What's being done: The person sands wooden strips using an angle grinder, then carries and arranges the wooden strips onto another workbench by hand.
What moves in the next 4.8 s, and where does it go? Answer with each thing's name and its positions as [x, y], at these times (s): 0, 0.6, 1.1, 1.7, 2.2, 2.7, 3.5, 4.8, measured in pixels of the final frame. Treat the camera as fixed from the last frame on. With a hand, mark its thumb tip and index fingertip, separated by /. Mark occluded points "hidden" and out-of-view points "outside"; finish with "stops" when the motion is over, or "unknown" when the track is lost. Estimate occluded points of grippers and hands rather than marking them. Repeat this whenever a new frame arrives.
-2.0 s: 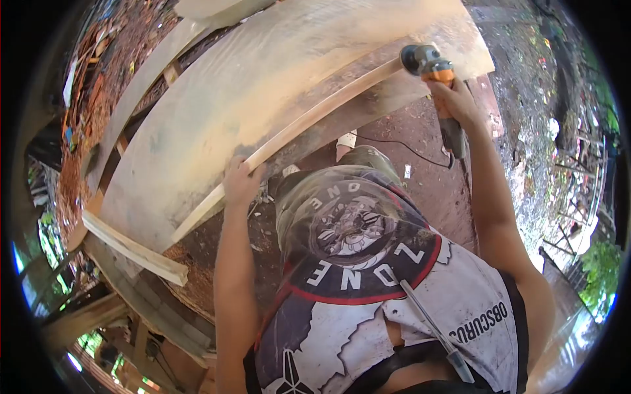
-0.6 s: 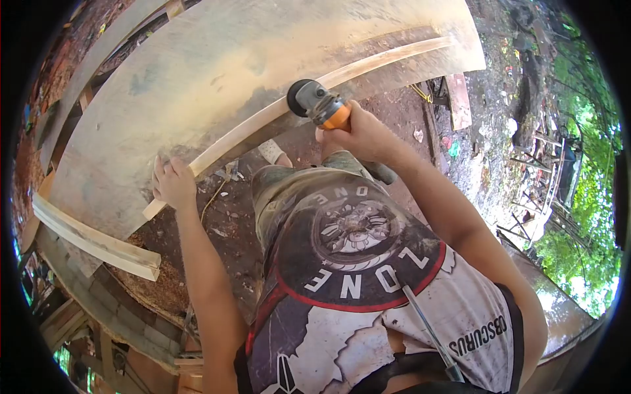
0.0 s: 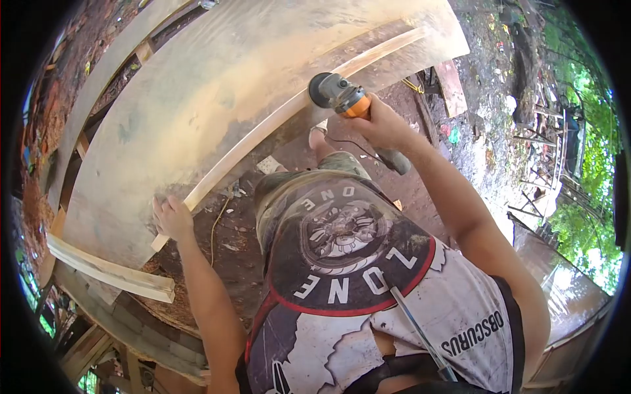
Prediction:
orange angle grinder: [353, 102] [381, 84] [410, 69] [450, 77] [426, 100] [400, 119] [391, 100] [321, 130]
pale wooden strip: [279, 116] [290, 105] [287, 105] [251, 136] [241, 148] [179, 167] [153, 259] [134, 266]
left hand: [171, 195]/[167, 198] [237, 137]/[227, 134] [266, 122]/[256, 121] [298, 113]/[282, 113] [239, 168]/[213, 168] [237, 240]/[252, 248] [226, 250]/[230, 251] [222, 255]/[221, 259]
right hand: [350, 120]/[354, 103] [377, 98]/[380, 87] [404, 78]/[404, 74] [456, 59]/[453, 56] [432, 90]/[427, 90] [399, 104]/[391, 102] [382, 99]/[373, 91] [310, 136]/[308, 129]

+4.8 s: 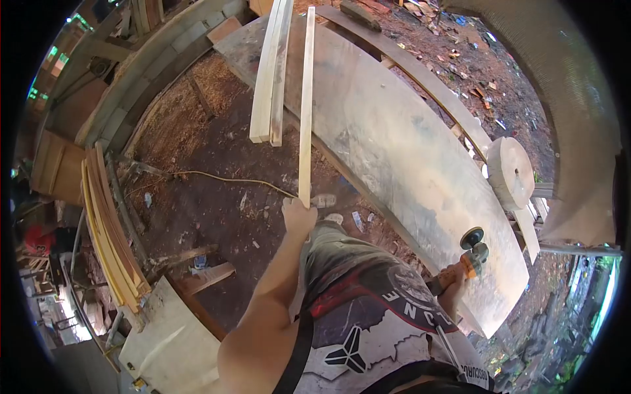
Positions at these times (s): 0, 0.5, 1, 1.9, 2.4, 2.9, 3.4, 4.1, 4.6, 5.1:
orange angle grinder: [464, 268] [463, 271] [462, 267] [459, 263] [456, 259] [455, 259] [450, 266] [434, 262] [433, 260] [458, 269]
pale wooden strip: [307, 103] [300, 78] [297, 81] [299, 75] [297, 68] [296, 59] [297, 54] [280, 55] [281, 55] [286, 51]
left hand: [310, 206]/[300, 203] [308, 153]/[291, 160] [292, 139]/[280, 143] [308, 159]/[290, 156] [313, 167]/[308, 162] [315, 140]/[313, 138] [310, 147]/[308, 141] [277, 121]/[260, 114] [292, 137]/[281, 130] [286, 131]/[285, 134]
right hand: [461, 263]/[459, 261] [460, 267]/[459, 261] [455, 265]/[455, 263] [456, 260]/[455, 258] [450, 255]/[450, 252] [449, 256]/[449, 253] [445, 261]/[445, 258] [421, 264]/[425, 260] [423, 262]/[422, 262] [449, 268]/[451, 265]

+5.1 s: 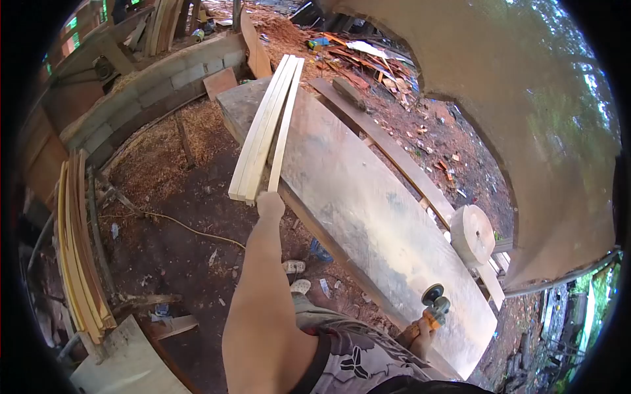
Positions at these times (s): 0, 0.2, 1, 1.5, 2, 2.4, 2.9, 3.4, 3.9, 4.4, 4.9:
orange angle grinder: [432, 317] [434, 319] [395, 311] [334, 297] [273, 297] [267, 294] [260, 301] [295, 303] [316, 307] [321, 317] [312, 315]
reddish-brown wooden strip: hidden hidden hidden [76, 259] [71, 245] [76, 252] [74, 249] [64, 240] [61, 222] [79, 238] [83, 242]
left hand: [276, 196]/[273, 198] [273, 191]/[271, 194] [254, 325]/[248, 323] [124, 289]/[123, 291] [98, 297]/[95, 297] [96, 289]/[103, 298] [87, 284]/[102, 285] [71, 267]/[77, 252] [58, 240]/[61, 222] [103, 270]/[110, 267] [105, 266]/[116, 267]
right hand: [424, 318]/[424, 315] [429, 316]/[428, 313] [393, 306]/[388, 302] [327, 291]/[332, 281] [270, 285]/[276, 275] [267, 278]/[268, 272] [263, 285]/[267, 278] [300, 288]/[303, 281] [328, 295]/[334, 290] [335, 307]/[340, 299] [322, 299]/[324, 293]

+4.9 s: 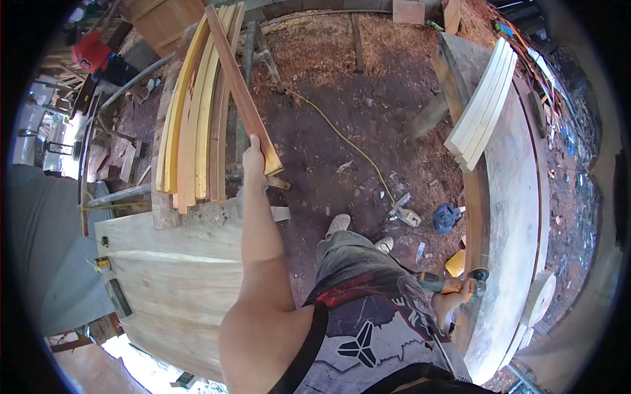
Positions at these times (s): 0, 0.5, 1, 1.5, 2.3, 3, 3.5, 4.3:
orange angle grinder: [450, 286] [448, 288] [445, 288] [444, 279] [444, 277] [439, 279] [440, 269] [446, 293]
reddish-brown wooden strip: [240, 94] [244, 91] [209, 87] [212, 89] [218, 82] [215, 85] [231, 94] [221, 104]
left hand: [258, 132]/[272, 138] [259, 131]/[269, 139] [215, 162]/[208, 169] [221, 168]/[212, 172] [226, 168]/[221, 168] [222, 171]/[218, 169] [252, 161]/[251, 161] [233, 151]/[221, 153]
right hand: [469, 279]/[470, 274] [460, 283]/[461, 278] [458, 282]/[458, 278] [463, 271]/[461, 266] [457, 267]/[456, 263] [453, 270]/[452, 264] [452, 257]/[450, 250] [462, 288]/[464, 283]

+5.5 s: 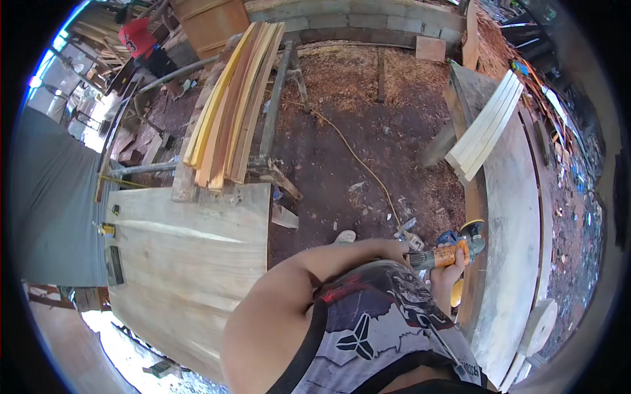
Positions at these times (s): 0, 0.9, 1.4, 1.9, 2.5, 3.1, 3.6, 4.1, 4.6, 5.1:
orange angle grinder: [445, 256] [312, 234] [217, 271] [211, 268] [150, 270] stops
left hand: [407, 270]/[401, 261] [336, 249]/[326, 247] [237, 261]/[234, 265] [233, 254]/[231, 261] [229, 196]/[219, 202] [226, 179]/[216, 177] [216, 158]/[230, 158] [224, 171]/[218, 172] [265, 148]/[259, 145] [401, 184]/[398, 175]
right hand: [461, 247]/[459, 238] [378, 253]/[376, 241] [446, 286]/[446, 289] [440, 254]/[441, 256] [429, 298]/[425, 302] [407, 287]/[403, 291] [427, 240]/[426, 246] [400, 283]/[404, 286] [418, 248]/[414, 253] [470, 210]/[452, 200]

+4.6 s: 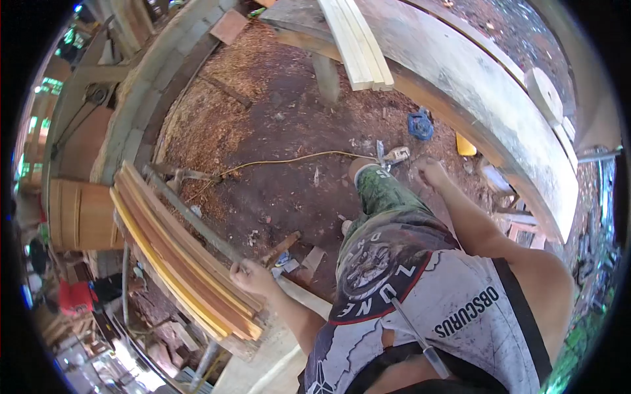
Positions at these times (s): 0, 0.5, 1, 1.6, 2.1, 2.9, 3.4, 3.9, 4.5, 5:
pale wooden strip: [371, 39] [371, 39] [359, 27] [310, 45] [305, 63] [312, 61] [297, 98] [231, 157] [140, 256] [124, 308]
bundle of pale wooden strips: [353, 41] [353, 41] [331, 28] [296, 51] [285, 61] [288, 67] [280, 99] [222, 149] [146, 262] [131, 321]
left hand: [242, 261]/[236, 264] [355, 155]/[342, 149] [333, 122]/[336, 122] [236, 175]/[262, 155] [215, 155]/[239, 155] [219, 169]/[233, 178] [218, 220]/[225, 226] [189, 263]/[199, 262] [233, 369]/[231, 355] outside/[223, 389]
right hand: [416, 164]/[418, 171] [420, 100]/[398, 110] [371, 106]/[346, 116] [297, 128]/[272, 141] [316, 89]/[303, 99] [316, 85]/[305, 93] [309, 87]/[300, 96] [226, 111]/[223, 124] [144, 231]/[148, 242] [138, 300]/[142, 311]

